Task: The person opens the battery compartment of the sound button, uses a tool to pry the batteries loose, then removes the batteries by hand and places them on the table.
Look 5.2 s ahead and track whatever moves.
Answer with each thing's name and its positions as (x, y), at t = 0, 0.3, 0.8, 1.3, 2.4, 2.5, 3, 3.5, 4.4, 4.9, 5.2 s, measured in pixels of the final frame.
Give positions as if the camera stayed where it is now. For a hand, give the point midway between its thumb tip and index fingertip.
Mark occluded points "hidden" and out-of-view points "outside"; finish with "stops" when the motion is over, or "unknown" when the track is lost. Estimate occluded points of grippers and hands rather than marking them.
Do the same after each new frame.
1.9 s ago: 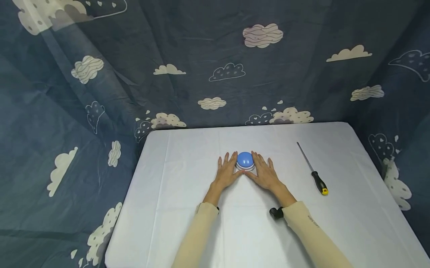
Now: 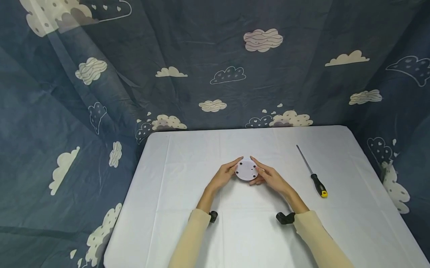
right hand: (259, 162) (259, 163) (256, 166) (256, 170) (255, 166) (254, 167) (254, 167) (252, 168) stops

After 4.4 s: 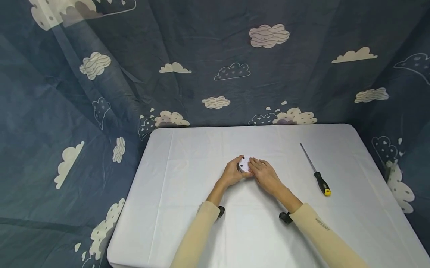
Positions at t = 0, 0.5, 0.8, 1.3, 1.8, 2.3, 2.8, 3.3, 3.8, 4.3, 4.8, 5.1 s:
white battery cover: (247, 168) (247, 169) (247, 167) (249, 168) (251, 167) (279, 151) (293, 147) stops
right hand: (256, 166) (255, 168) (256, 168) (258, 170) (261, 168) (284, 153) (300, 149) (301, 151) (303, 150) (328, 161) (334, 180) (329, 184)

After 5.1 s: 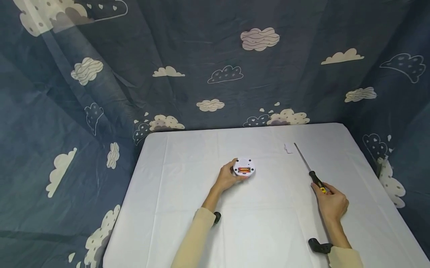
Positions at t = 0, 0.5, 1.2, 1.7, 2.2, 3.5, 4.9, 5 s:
black and yellow screwdriver: (311, 172) (313, 171) (318, 167) (297, 165) (288, 167) (284, 159) (291, 174) (291, 174)
right hand: (323, 182) (326, 181) (334, 175) (319, 169) (309, 164) (301, 153) (310, 174) (310, 173)

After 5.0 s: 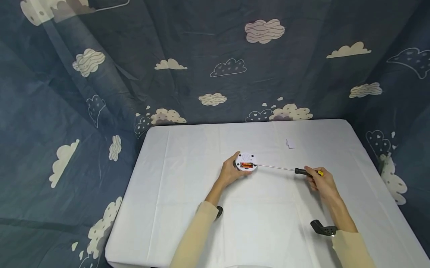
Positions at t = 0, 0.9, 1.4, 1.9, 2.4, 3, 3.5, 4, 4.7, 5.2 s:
black and yellow screwdriver: (293, 170) (292, 164) (289, 161) (278, 155) (275, 155) (276, 156) (286, 155) (283, 166) (289, 158) (286, 157)
right hand: (312, 169) (312, 162) (307, 155) (293, 148) (288, 147) (289, 149) (301, 149) (302, 161) (306, 151) (302, 151)

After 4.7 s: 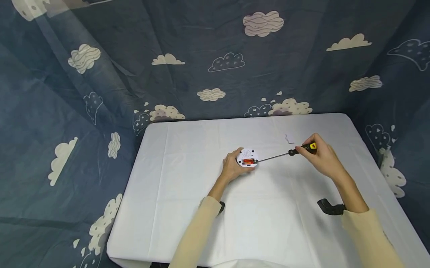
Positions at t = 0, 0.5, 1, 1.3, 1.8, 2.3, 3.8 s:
black and yellow screwdriver: (288, 153) (285, 153) (274, 153) (273, 152) (277, 152) (290, 155) (301, 160)
right hand: (306, 147) (302, 146) (288, 146) (283, 146) (290, 145) (307, 149) (322, 157)

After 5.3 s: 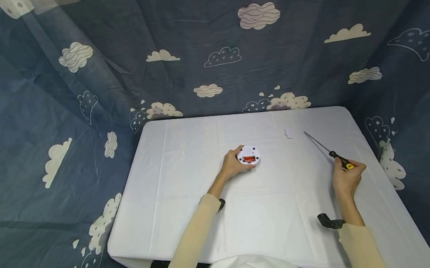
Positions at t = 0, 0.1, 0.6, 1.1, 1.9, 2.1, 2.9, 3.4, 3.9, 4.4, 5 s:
black and yellow screwdriver: (331, 152) (328, 154) (319, 160) stops
red battery: (249, 158) (249, 158) (249, 158) (249, 158) (248, 158) (248, 158) (269, 148) (320, 138) (334, 139) stops
right hand: (348, 158) (344, 160) (331, 170) (328, 169) (260, 156) (259, 157) (279, 148) (328, 139) (338, 141) (325, 136) (258, 160)

